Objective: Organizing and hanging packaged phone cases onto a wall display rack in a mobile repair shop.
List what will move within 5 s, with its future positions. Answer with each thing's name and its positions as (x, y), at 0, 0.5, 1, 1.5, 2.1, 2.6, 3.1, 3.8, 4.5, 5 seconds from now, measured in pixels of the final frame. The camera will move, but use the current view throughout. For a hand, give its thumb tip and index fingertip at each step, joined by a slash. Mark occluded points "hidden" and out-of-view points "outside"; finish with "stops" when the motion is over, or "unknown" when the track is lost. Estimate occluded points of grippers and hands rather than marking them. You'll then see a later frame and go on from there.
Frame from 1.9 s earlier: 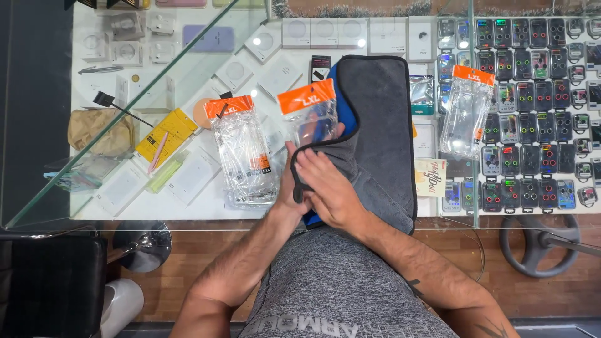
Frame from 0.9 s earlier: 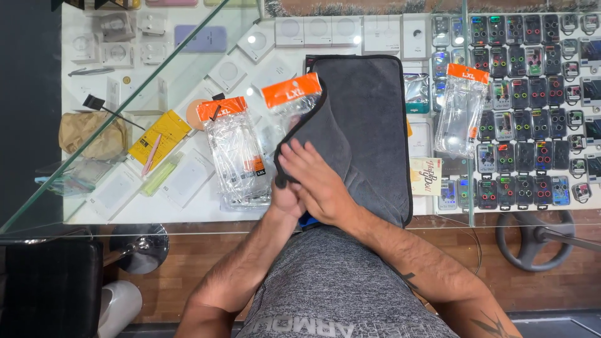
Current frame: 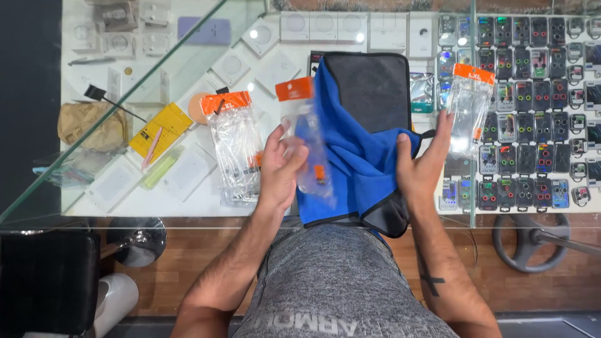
blue and gray microfiber cloth: (358, 143) (364, 139) (363, 140) (355, 138) (343, 142) (343, 142) (341, 142) (351, 134) (350, 142) (353, 141)
clear phone case in orange-topped bag: (307, 143) (339, 135) (510, 103) (480, 103) (475, 104) stops
clear phone case in orange-topped bag: (235, 144) (235, 144) (235, 144) (235, 144) (235, 144) (235, 144) (226, 140) (303, 145) (291, 148) (295, 149)
left hand: (303, 148)/(284, 123) (323, 156)/(314, 132) (352, 193)/(350, 159) (345, 192)/(342, 158) (331, 190)/(327, 168) (272, 162)/(241, 129) (246, 163)/(212, 125) (318, 179)/(284, 131) (276, 157)/(282, 124) (267, 144)/(292, 126)
right hand: (403, 133)/(441, 109) (344, 172)/(346, 153) (492, 140)/(496, 133) (458, 130)/(491, 118) (455, 127)/(483, 109) (371, 145)/(382, 126) (355, 154)/(365, 135) (314, 197)/(312, 166) (390, 149)/(405, 137) (410, 140)/(413, 144)

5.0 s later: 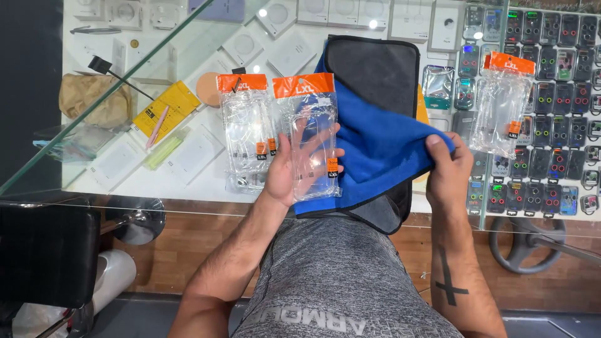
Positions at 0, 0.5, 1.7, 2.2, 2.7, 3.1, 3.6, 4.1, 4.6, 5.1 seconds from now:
clear phone case in orange-topped bag: (309, 139) (306, 108) (313, 131) (331, 140) (311, 114) (317, 141) (297, 137) (356, 129) (384, 121) (507, 98)
left hand: (282, 133)/(309, 115) (279, 122)/(316, 105) (309, 143)/(308, 112) (326, 147)/(327, 113) (292, 139)/(318, 126) (314, 149)/(317, 116) (296, 140)/(291, 112) (341, 146)/(321, 111) (359, 159)/(345, 123) (303, 147)/(307, 141)
right hand: (429, 137)/(431, 142) (314, 184)/(303, 163) (397, 123)/(386, 110) (363, 151)/(355, 138) (313, 167)/(305, 144) (341, 123)/(334, 100) (423, 118)/(460, 101) (366, 164)/(379, 137) (374, 167)/(406, 134) (484, 120)/(517, 105)

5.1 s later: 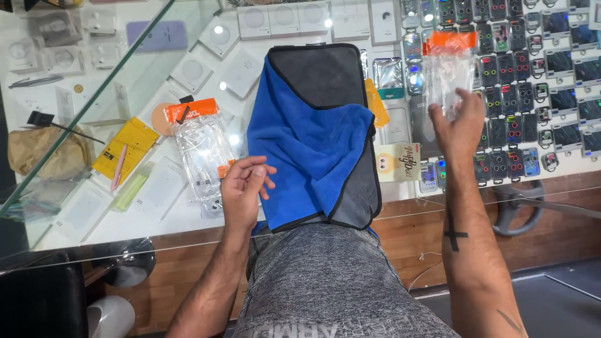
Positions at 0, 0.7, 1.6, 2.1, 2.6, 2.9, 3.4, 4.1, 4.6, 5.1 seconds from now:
clear phone case in orange-topped bag: (206, 148) (206, 148) (203, 150) (170, 158) (283, 205) (282, 203) (273, 163) (270, 130) (275, 167) (290, 158)
left hand: (260, 166)/(265, 159) (212, 163)/(172, 146) (216, 171)/(161, 141) (174, 171)/(126, 147) (256, 181)/(275, 170) (240, 189)/(279, 171) (230, 150)/(281, 134) (249, 154)/(280, 154) (249, 160)/(265, 128) (277, 150)/(271, 136)
right hand: (433, 106)/(459, 88) (355, 135)/(369, 121) (354, 144)/(375, 124) (357, 136)/(380, 124) (362, 130)/(366, 132) (377, 131)/(382, 130) (354, 152)/(343, 136) (264, 201)/(246, 171) (291, 129)/(280, 105) (340, 130)/(319, 123)

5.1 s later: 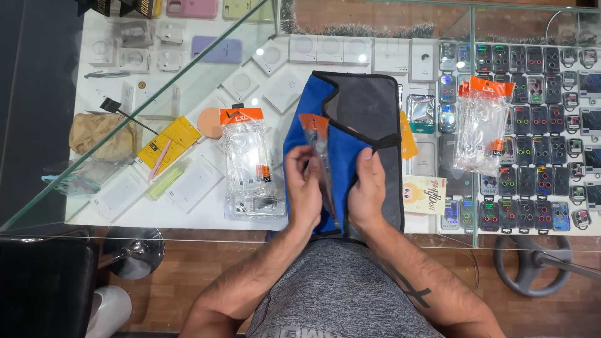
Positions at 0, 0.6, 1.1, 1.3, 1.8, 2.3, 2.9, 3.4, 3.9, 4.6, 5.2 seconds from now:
clear phone case in orange-topped bag: (321, 169) (280, 131) (301, 155) (309, 175) (312, 176) (341, 159) (489, 107) (483, 116) (481, 122) stops
clear phone case in orange-topped bag: (246, 153) (246, 153) (246, 153) (246, 153) (246, 153) (246, 153) (246, 153) (246, 153) (246, 153) (246, 153) (212, 131)
left hand: (312, 159)/(308, 146) (267, 152)/(296, 137) (296, 170)/(318, 152) (289, 180)/(307, 155) (315, 187)/(294, 154) (325, 176)/(314, 155) (331, 188)/(332, 177) (318, 186)/(321, 180) (279, 174)/(279, 170) (262, 171)/(237, 142) (245, 167)/(204, 138)
right hand: (376, 148)/(356, 139) (297, 209)/(289, 182) (307, 164)/(305, 131) (351, 143)/(344, 144) (410, 150)/(452, 146) (334, 208)/(356, 171) (452, 149)/(488, 125) (454, 144)/(491, 122) (457, 140)/(503, 115) (370, 166)/(376, 151) (371, 166)/(374, 155)

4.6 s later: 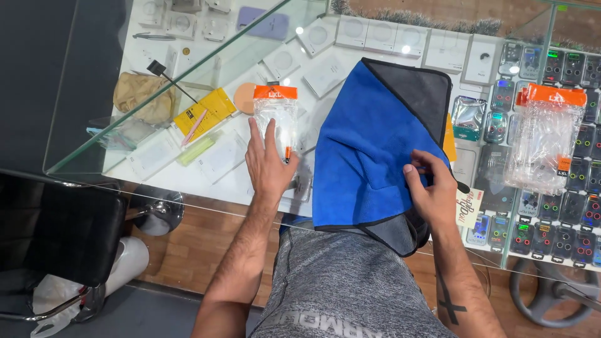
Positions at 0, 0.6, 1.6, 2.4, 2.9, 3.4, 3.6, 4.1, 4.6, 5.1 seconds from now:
clear phone case in orange-topped bag: (276, 130) (252, 105) (334, 159) (350, 148) (344, 124) (339, 163) (352, 161) (372, 153) (324, 113) (341, 159)
left hand: (292, 153)/(272, 119) (279, 147)/(244, 110) (328, 182)/(337, 139) (324, 141)/(352, 124) (315, 139)/(360, 142) (340, 159)/(359, 139) (342, 166)/(353, 135) (369, 164)/(364, 136) (304, 134)/(317, 111) (328, 163)/(354, 143)
right hand: (406, 165)/(415, 151) (407, 166)/(412, 155) (412, 169)/(409, 161) (383, 193)/(394, 176) (330, 202)/(329, 168) (346, 151)/(356, 123) (396, 138)/(402, 114) (409, 171)/(400, 149) (319, 200)/(323, 164) (363, 138)/(378, 99)

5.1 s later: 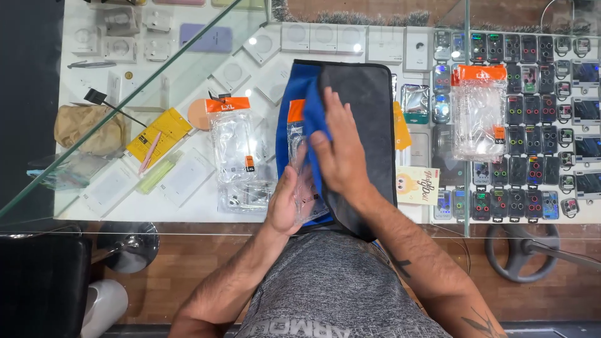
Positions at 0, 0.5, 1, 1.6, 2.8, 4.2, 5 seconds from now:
clear phone case in orange-topped bag: (300, 160) (286, 150) (334, 158) (387, 125) (484, 110) stops
clear phone case in orange-topped bag: (231, 140) (231, 140) (231, 140) (231, 140) (231, 140) (215, 134) (217, 144)
left hand: (289, 166)/(311, 142) (265, 160)/(285, 134) (334, 165)/(308, 135) (342, 173)/(332, 146) (261, 156)/(227, 128) (238, 164)/(202, 134) (237, 180)/(190, 151)
right hand: (314, 137)/(322, 98) (407, 124)/(430, 114) (338, 185)/(347, 155) (381, 165)/(407, 141) (379, 151)/(397, 140) (356, 150)/(370, 136) (241, 151)/(244, 130)

